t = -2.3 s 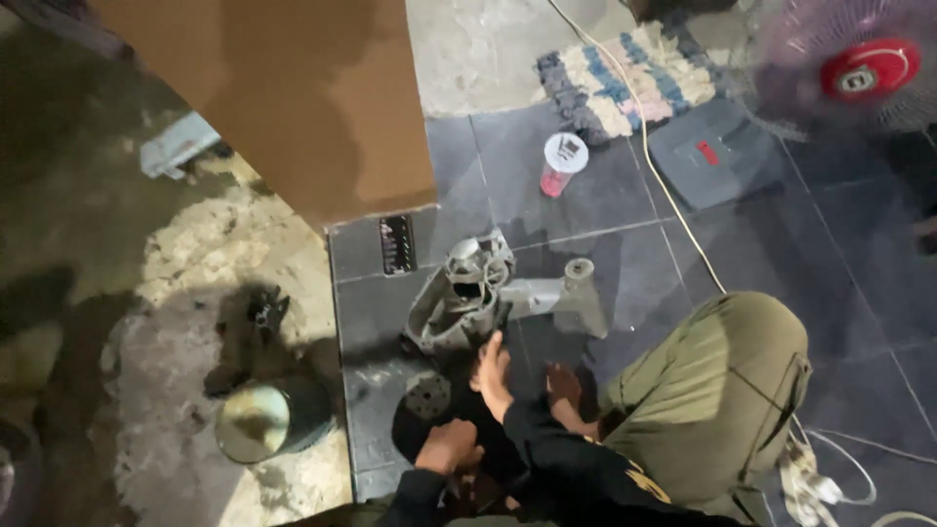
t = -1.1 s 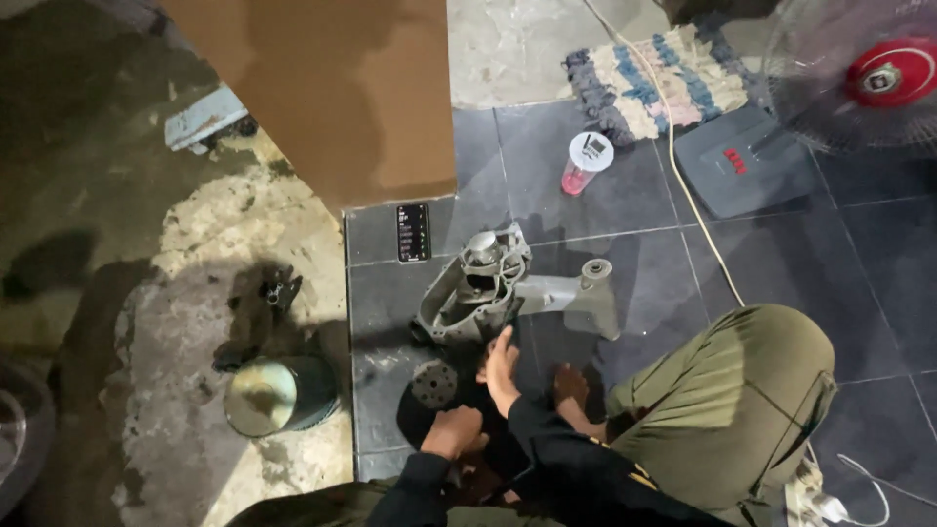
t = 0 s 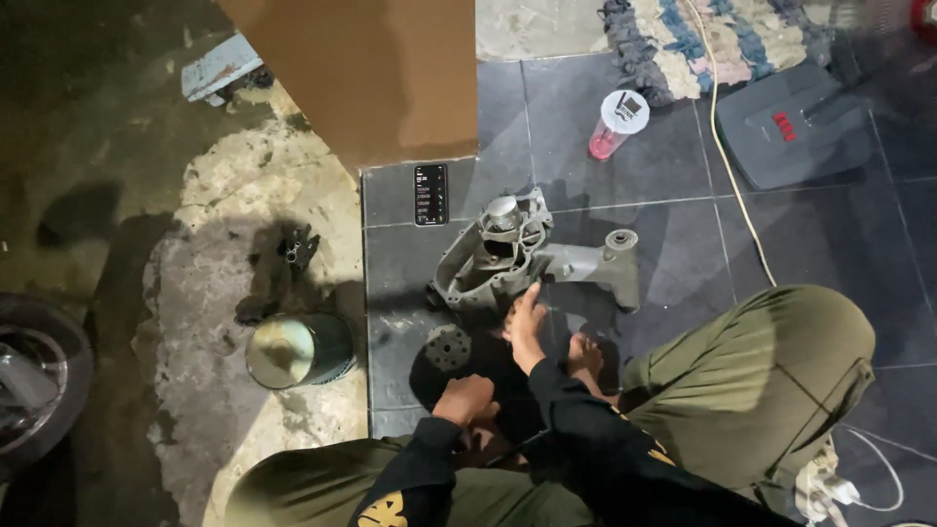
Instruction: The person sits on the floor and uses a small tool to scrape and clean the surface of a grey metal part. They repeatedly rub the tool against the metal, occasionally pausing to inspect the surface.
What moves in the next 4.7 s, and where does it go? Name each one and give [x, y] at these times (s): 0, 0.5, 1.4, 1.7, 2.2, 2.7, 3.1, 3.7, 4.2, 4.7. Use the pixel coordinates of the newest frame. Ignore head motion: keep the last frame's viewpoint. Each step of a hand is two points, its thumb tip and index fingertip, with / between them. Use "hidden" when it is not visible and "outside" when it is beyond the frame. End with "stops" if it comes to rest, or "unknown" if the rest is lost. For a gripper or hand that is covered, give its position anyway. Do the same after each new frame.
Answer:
small dark hammer: [536, 284] [536, 283] [538, 261] [541, 270] [540, 269] [532, 281] [531, 294] [538, 268] stops
left hand: [495, 405]/[478, 409] [494, 403]/[478, 409] [492, 404]/[476, 403] [492, 402]/[479, 399] [513, 376]/[498, 376] [525, 344]/[526, 368] [518, 338]/[517, 369] [513, 352]/[509, 367] [512, 356]/[512, 364] [512, 364]/[507, 375]
right hand: [532, 290]/[513, 316] [538, 281]/[524, 313] [541, 255]/[535, 287] [540, 268]/[533, 300] [536, 267]/[525, 292] [532, 285]/[517, 300] [531, 293]/[511, 305] [547, 265]/[528, 278] [544, 261]/[527, 274] [536, 266]/[516, 281]

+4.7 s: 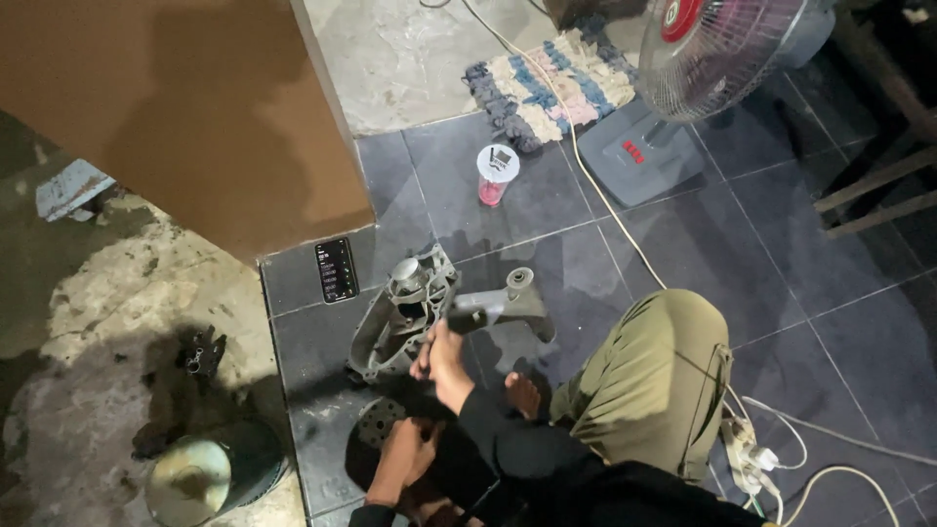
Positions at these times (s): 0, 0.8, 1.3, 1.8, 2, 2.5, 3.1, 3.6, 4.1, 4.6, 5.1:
small dark hammer: [451, 322] [441, 338] [449, 316] [444, 332] [452, 321] [450, 327] [441, 334] [447, 334] [447, 333] [450, 330] [448, 346]
left hand: [441, 427]/[439, 439] [427, 435]/[434, 427] [429, 444]/[433, 433] [428, 449]/[432, 434] [426, 450]/[433, 434] [425, 448]/[431, 435] [429, 455]/[435, 445] stops
right hand: [445, 321]/[429, 341] [442, 332]/[427, 355] [450, 312]/[437, 333] [446, 328]/[434, 351] [448, 319]/[436, 341] [447, 322]/[435, 345] [442, 331]/[429, 353] [447, 340]/[441, 367] [448, 336]/[446, 366] [451, 335]/[454, 366] [448, 348]/[455, 376]

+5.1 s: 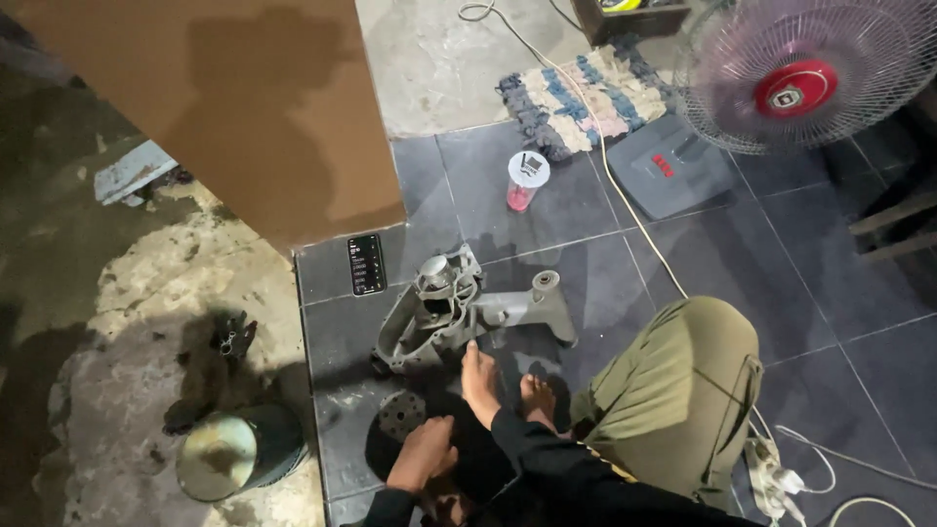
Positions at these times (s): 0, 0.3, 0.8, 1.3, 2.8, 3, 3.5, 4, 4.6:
small dark hammer: [473, 340] [474, 340] [475, 334] [471, 349] [452, 355] [465, 349] [464, 361] [470, 345] [486, 315]
left hand: [450, 447]/[449, 440] [452, 448]/[450, 440] [453, 447]/[451, 443] [449, 446]/[448, 442] [404, 450]/[401, 456] [408, 446]/[400, 450] [402, 399]/[383, 355] [407, 403]/[398, 354] [407, 405]/[398, 354]
right hand: [473, 341]/[478, 369] [474, 343]/[478, 371] [473, 339]/[479, 367] [467, 355]/[473, 382] [453, 360]/[448, 372] [460, 355]/[458, 375] [467, 371]/[456, 383] [470, 353]/[460, 374] [484, 309]/[473, 326]

